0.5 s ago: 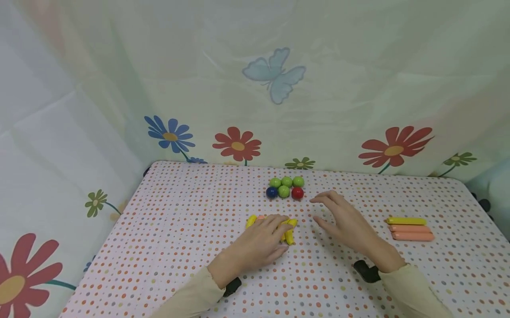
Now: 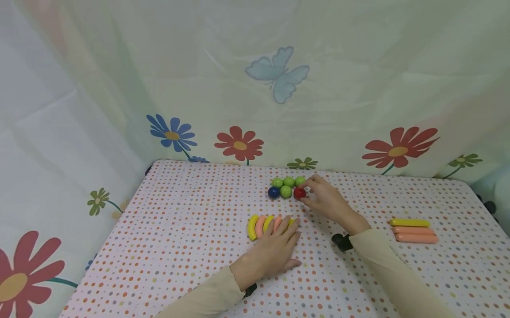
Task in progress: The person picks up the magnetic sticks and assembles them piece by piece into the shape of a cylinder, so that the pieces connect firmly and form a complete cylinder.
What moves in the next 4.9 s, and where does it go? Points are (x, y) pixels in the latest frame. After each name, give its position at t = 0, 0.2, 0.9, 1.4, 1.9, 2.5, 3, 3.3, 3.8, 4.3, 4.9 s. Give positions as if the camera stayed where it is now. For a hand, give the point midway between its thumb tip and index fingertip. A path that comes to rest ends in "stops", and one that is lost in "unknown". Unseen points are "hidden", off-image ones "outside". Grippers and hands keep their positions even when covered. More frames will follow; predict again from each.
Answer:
red ball: (300, 193) (300, 193) (303, 194) (303, 197) (292, 213) (287, 218) (301, 227) (314, 235) (320, 237) (319, 235) (311, 229)
green ball: (286, 192) (286, 192) (286, 192) (286, 192) (286, 192) (286, 192) (286, 192) (285, 197) (284, 207) (283, 217) (269, 224)
yellow curved stick: (292, 223) (289, 222) (263, 217) (267, 217) (273, 222) (273, 219) (282, 228) (294, 237) (299, 238) (299, 236) (292, 231)
pink curved stick: (277, 223) (274, 222) (245, 214) hidden hidden hidden hidden hidden (246, 214) stops
yellow curved stick: (267, 223) (264, 223) (236, 216) stops
pink curved stick: (259, 226) (256, 226) (228, 221) stops
yellow curved stick: (251, 227) (249, 226) (221, 223) stops
left hand: (312, 247) (309, 247) (279, 232) (276, 221) (279, 223) (282, 221) (290, 214) (299, 196) (303, 201) (295, 217) (281, 226)
right hand: (312, 194) (310, 195) (310, 196) (310, 199) (299, 216) (293, 221) (307, 230) (319, 239) (324, 242) (323, 239) (318, 231)

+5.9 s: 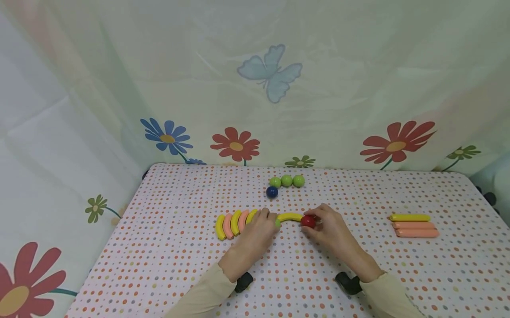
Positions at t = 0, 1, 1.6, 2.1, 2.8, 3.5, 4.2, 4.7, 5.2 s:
red ball: (308, 222) hidden (318, 238) (313, 236) (308, 238) (311, 238) (331, 252) (335, 254) (326, 254)
green ball: (277, 224) (272, 227) (289, 217) (283, 216) (278, 218) (280, 219) (303, 222) (310, 222) (309, 220)
dark blue ball: (272, 192) (272, 192) (272, 192) (272, 192) (272, 192) (272, 192) (274, 192) (267, 210) (267, 218)
yellow curved stick: (290, 216) (290, 224) (304, 220) (299, 217) (294, 220) (292, 218) (317, 226) (322, 227) (326, 243)
yellow curved stick: (252, 216) hidden (266, 221) (267, 220) (268, 220) (269, 220) (285, 223) (290, 220) (290, 215)
left hand: (287, 224) (285, 225) (275, 221) (279, 221) (280, 221) (280, 223) (285, 195) (280, 212) (280, 218)
right hand: (316, 224) (305, 227) (322, 225) (316, 223) (311, 225) (299, 220) (323, 229) (322, 225) (316, 222)

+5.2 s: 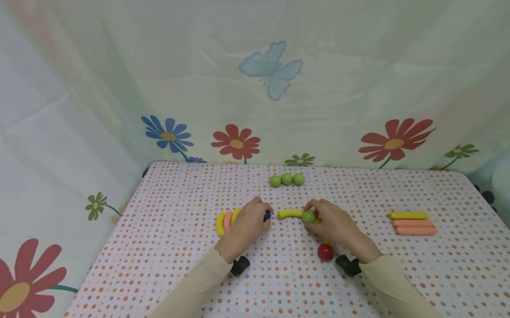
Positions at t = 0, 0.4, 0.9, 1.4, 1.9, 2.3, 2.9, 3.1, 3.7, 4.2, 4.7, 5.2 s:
red ball: (326, 252) (314, 250) (313, 250) (314, 252) (313, 251) (313, 253) (316, 253) (316, 253) (314, 253) (304, 254) (275, 251) (269, 247)
green ball: (308, 217) (303, 216) (302, 215) (301, 216) (300, 217) (301, 217) (304, 218) (304, 217) (305, 217) (308, 218) (306, 232) (306, 235)
yellow curved stick: (326, 240) (318, 240) (317, 240) (317, 240) (317, 239) (316, 238) (320, 239) (319, 239) (317, 233) (315, 228) (288, 254) (283, 251)
pink curved stick: hidden hidden hidden hidden hidden (251, 215) (260, 220) (261, 220) (262, 218) (264, 221) (265, 227) (265, 226)
left hand: (280, 215) (282, 216) (282, 213) (283, 216) (277, 213) (261, 215) (272, 220) (274, 219) (276, 217) (280, 220) stops
right hand: (316, 219) (311, 218) (310, 218) (309, 219) (312, 220) (312, 220) (316, 220) (315, 221) (316, 254) (309, 259) (281, 254) (277, 250)

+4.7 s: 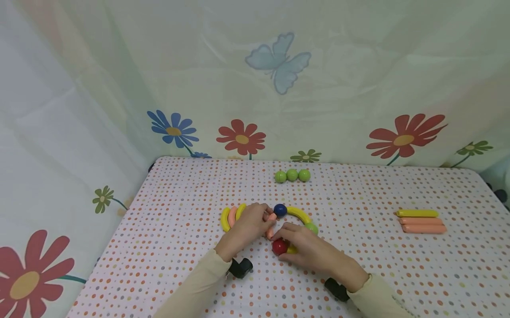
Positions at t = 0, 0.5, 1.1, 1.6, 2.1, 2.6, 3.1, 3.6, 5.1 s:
green ball: (312, 228) (311, 231) (309, 235) (308, 241) stops
yellow curved stick: (299, 213) (301, 215) (302, 223) (304, 229) (298, 222) stops
right hand: (286, 249) (282, 246) (289, 214) (292, 217) (308, 240) (316, 247) (314, 249) (297, 247) (366, 211)

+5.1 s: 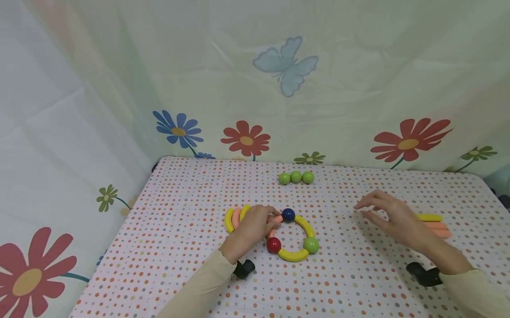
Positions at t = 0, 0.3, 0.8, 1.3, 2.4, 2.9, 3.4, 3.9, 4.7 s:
yellow straight stick: (429, 217) (429, 217) (415, 212) (330, 199) (289, 201) stops
pink straight stick: (435, 225) (435, 225) (435, 225) (435, 225) (435, 225) (435, 225) (424, 222) (419, 220) (337, 222)
right hand: (370, 215) (420, 214) (420, 212) (335, 199) (298, 199) (304, 201) (399, 213) (430, 219) (345, 223)

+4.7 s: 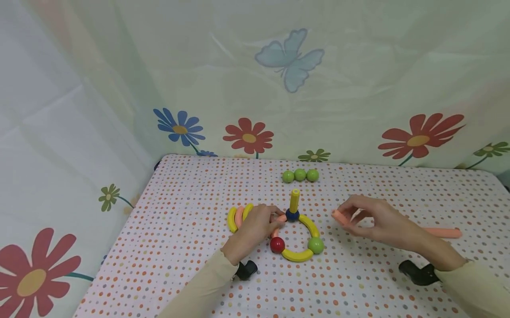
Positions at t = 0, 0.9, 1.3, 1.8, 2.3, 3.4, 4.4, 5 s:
pink straight stick: (344, 221) (323, 236) stops
pink straight stick: (441, 232) (441, 232) (441, 232) (441, 232) (430, 237) (273, 221) (276, 234) (275, 234)
right hand: (352, 222) (333, 237) (338, 237) (433, 232) (427, 232) (281, 221) (285, 233) (306, 212)

